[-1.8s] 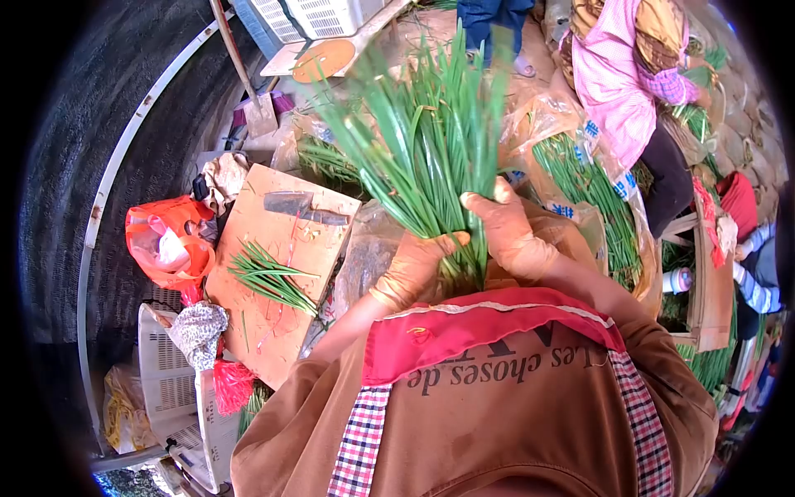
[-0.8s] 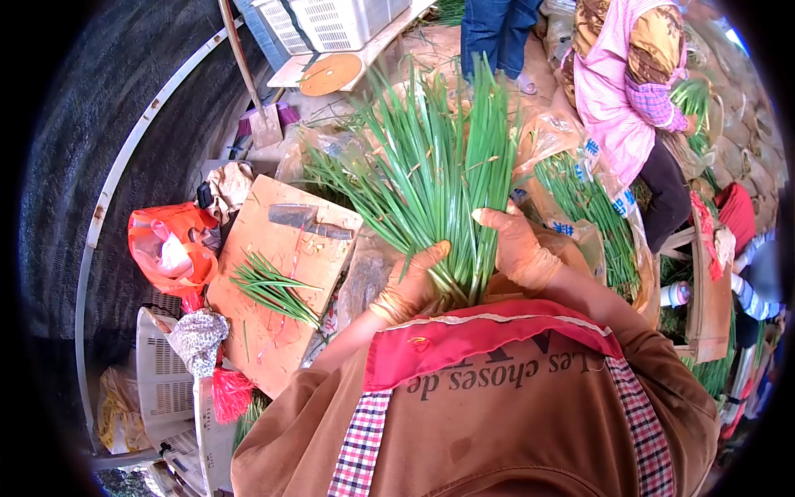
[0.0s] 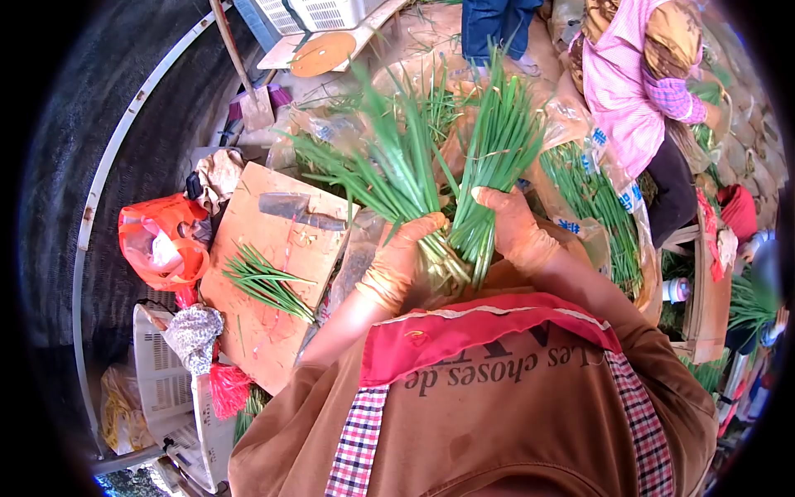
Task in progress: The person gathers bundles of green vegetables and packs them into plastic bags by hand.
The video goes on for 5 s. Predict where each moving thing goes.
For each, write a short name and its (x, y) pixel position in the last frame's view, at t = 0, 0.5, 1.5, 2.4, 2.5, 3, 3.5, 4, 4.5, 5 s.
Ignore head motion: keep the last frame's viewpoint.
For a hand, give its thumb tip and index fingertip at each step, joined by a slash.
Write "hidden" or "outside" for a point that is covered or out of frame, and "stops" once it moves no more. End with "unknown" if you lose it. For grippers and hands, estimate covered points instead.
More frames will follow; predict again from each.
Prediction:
bunch of green chives: (441, 174) (436, 151) (308, 137) (492, 109) (488, 92) (428, 110) hidden hidden hidden hidden
translucent orange plastic bag of chive scraps: (429, 93) (429, 93) (429, 93) (429, 93) (429, 93) (428, 73) (412, 48) (402, 66) stops
left hand: (436, 221)/(435, 202) (443, 198)/(438, 185) (355, 140)/(352, 133) (413, 131)/(397, 130) (395, 129)/(377, 125) (390, 124)/(370, 118) (312, 94)/(305, 100) (308, 100)/(317, 111) (377, 91)/(380, 59) (377, 65)/(384, 66)
right hand: (479, 192)/(471, 173) (444, 178)/(439, 163) (393, 103)/(396, 104) (476, 93)/(473, 94) (471, 73)/(469, 76) (469, 120)/(485, 120) (524, 88)/(523, 90) (466, 83)/(461, 66) (459, 60)/(463, 60) (432, 85)/(436, 77)

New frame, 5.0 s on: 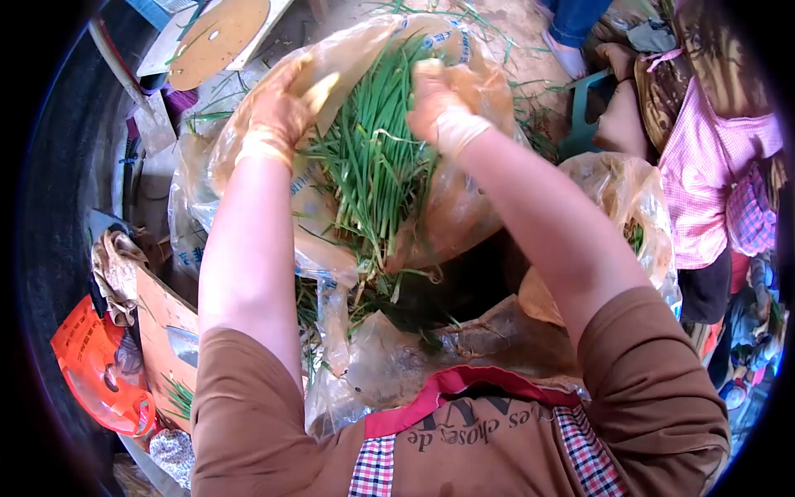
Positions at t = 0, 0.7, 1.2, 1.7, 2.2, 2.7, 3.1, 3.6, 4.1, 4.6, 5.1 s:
translucent orange plastic bag of chive scraps: (379, 149) (361, 141) (398, 153) (488, 175) (683, 445) stops
printed orange plastic bag full of chives: (615, 224) (615, 224) (615, 224) (637, 330) (629, 335) (644, 340) (647, 351) (648, 348) (634, 327) (630, 339) (643, 380)
left hand: (299, 61)/(316, 59) outside (409, 229)/(395, 173) (386, 279)/(370, 230) (603, 287)/(608, 254) unknown
right hand: (417, 102)/(425, 79) (488, 135)/(483, 116) (501, 138)/(491, 125) (716, 241)/(720, 209) (602, 409)/(602, 398) (644, 367)/(659, 342) (621, 395)/(625, 386) (630, 378)/(653, 340) (627, 375)/(637, 341) (604, 399)/(623, 381) (607, 426)/(614, 390)

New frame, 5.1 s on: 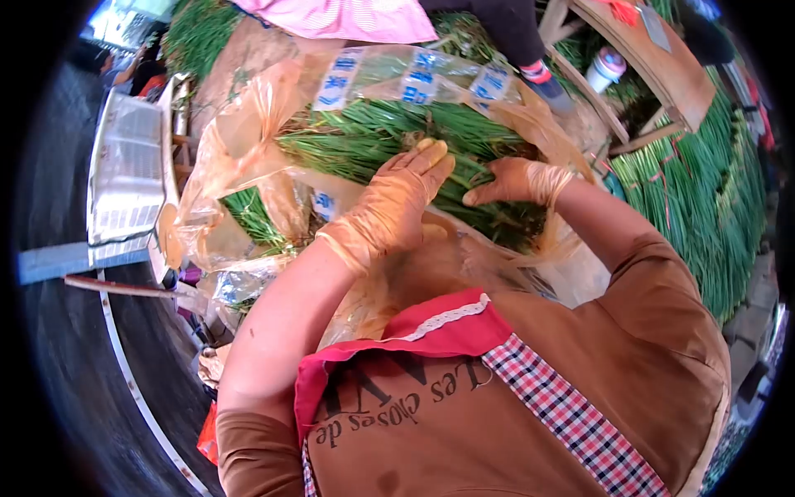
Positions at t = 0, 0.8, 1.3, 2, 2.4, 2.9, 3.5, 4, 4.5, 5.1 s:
large bundle of untrimmed chives: (460, 193) (458, 229) (468, 220) (424, 180) (431, 149) (424, 56) (257, 272) (248, 261) (263, 279) (219, 200)
left hand: (440, 229)/(448, 159) (462, 269)/(460, 197) (459, 222)/(454, 196) (444, 249)/(353, 189) (485, 211)/(456, 153) unknown
right hand: (476, 206)/(481, 168) (451, 196)/(454, 197) (445, 191)/(441, 184) (452, 162)/(415, 183) (458, 181)/(441, 178) (369, 27)/(344, 46) (245, 228)/(239, 252) (247, 207)/(243, 236) (228, 246)/(234, 253) (215, 181)/(234, 176)

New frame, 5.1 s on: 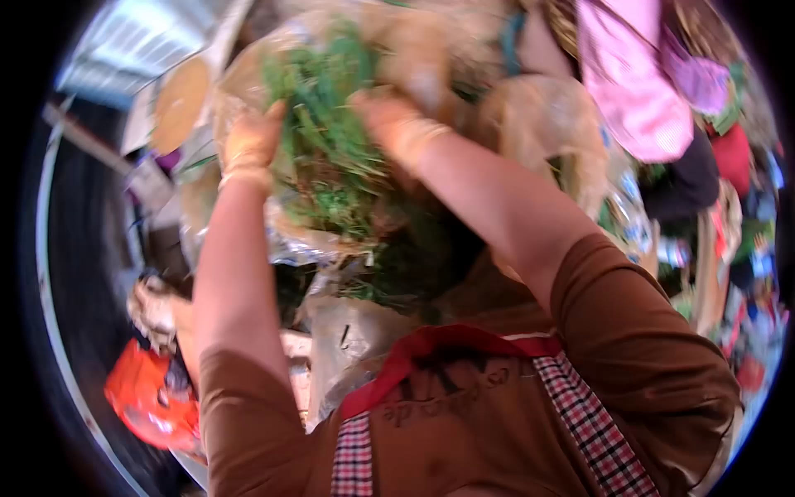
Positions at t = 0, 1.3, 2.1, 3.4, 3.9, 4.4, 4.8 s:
printed orange plastic bag full of chives: (559, 162) (657, 235) (659, 214) (604, 193) (593, 193) (611, 220) (683, 327)
right hand: (351, 105)/(366, 112) (753, 351)/(749, 337) unknown

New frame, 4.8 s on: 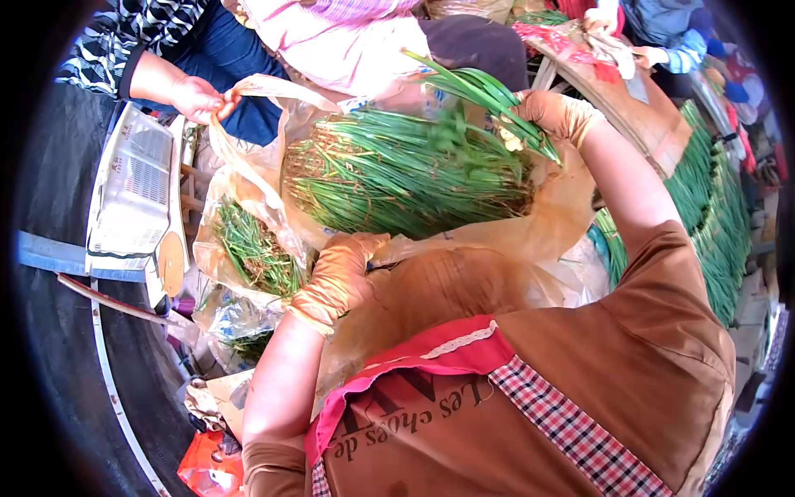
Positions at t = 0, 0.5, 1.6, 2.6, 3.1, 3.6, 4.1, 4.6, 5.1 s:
printed orange plastic bag full of chives: (410, 174) (268, 295) stops
small handful of chives: (491, 99) (242, 150) (182, 321) (183, 307) (183, 336) (164, 332) (179, 392) (176, 350) (174, 344)
left hand: (387, 274)/(393, 242) (324, 261)/(327, 218) (233, 345)/(227, 345) (229, 337)/(239, 324) (220, 343)/(221, 336) (224, 356)/(221, 345) (208, 371)/(213, 362) (251, 392)/(263, 384) (240, 386)/(252, 372)
right hand: (504, 116)/(496, 119) (237, 210)/(230, 197) (211, 314)/(207, 316) (213, 334)/(214, 332) (191, 380)/(199, 374) (170, 359)/(172, 346) (215, 450)/(205, 441) (220, 394)/(214, 391) (210, 387)/(209, 376)

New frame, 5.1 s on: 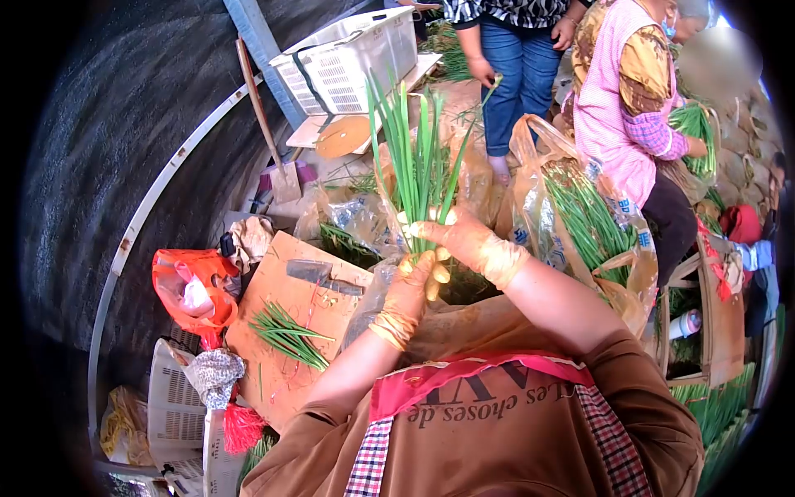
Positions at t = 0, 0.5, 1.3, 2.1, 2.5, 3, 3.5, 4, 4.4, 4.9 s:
translucent orange plastic bag of chive scraps: (453, 180) (453, 180) (453, 180) (453, 180) (453, 180) (453, 180) (420, 180) (450, 155) stops
small handful of chives: (416, 174) (416, 182) (418, 199) (408, 208) (406, 204) (390, 203) (259, 337) (290, 327) hidden hidden
thick handful of chives: hidden hidden hidden hidden hidden hidden hidden hidden (561, 218) (537, 201)
left hand: (429, 254)/(440, 257) (423, 258)/(441, 263) (417, 265)/(433, 274) (409, 268)/(427, 279) (406, 269)/(423, 279) (395, 267)/(411, 276) (275, 349)/(285, 349) (283, 313)/(269, 304) (563, 219)/(565, 223) (508, 162)/(516, 172)
right hand: (413, 228)/(407, 222) (447, 151)/(439, 147) (442, 136)/(433, 140) (427, 124)/(411, 130) (405, 142)/(398, 142) (426, 137)/(437, 149) (428, 214)/(442, 188) (548, 258)/(550, 252) (560, 230)/(573, 218) (554, 234)/(564, 215)

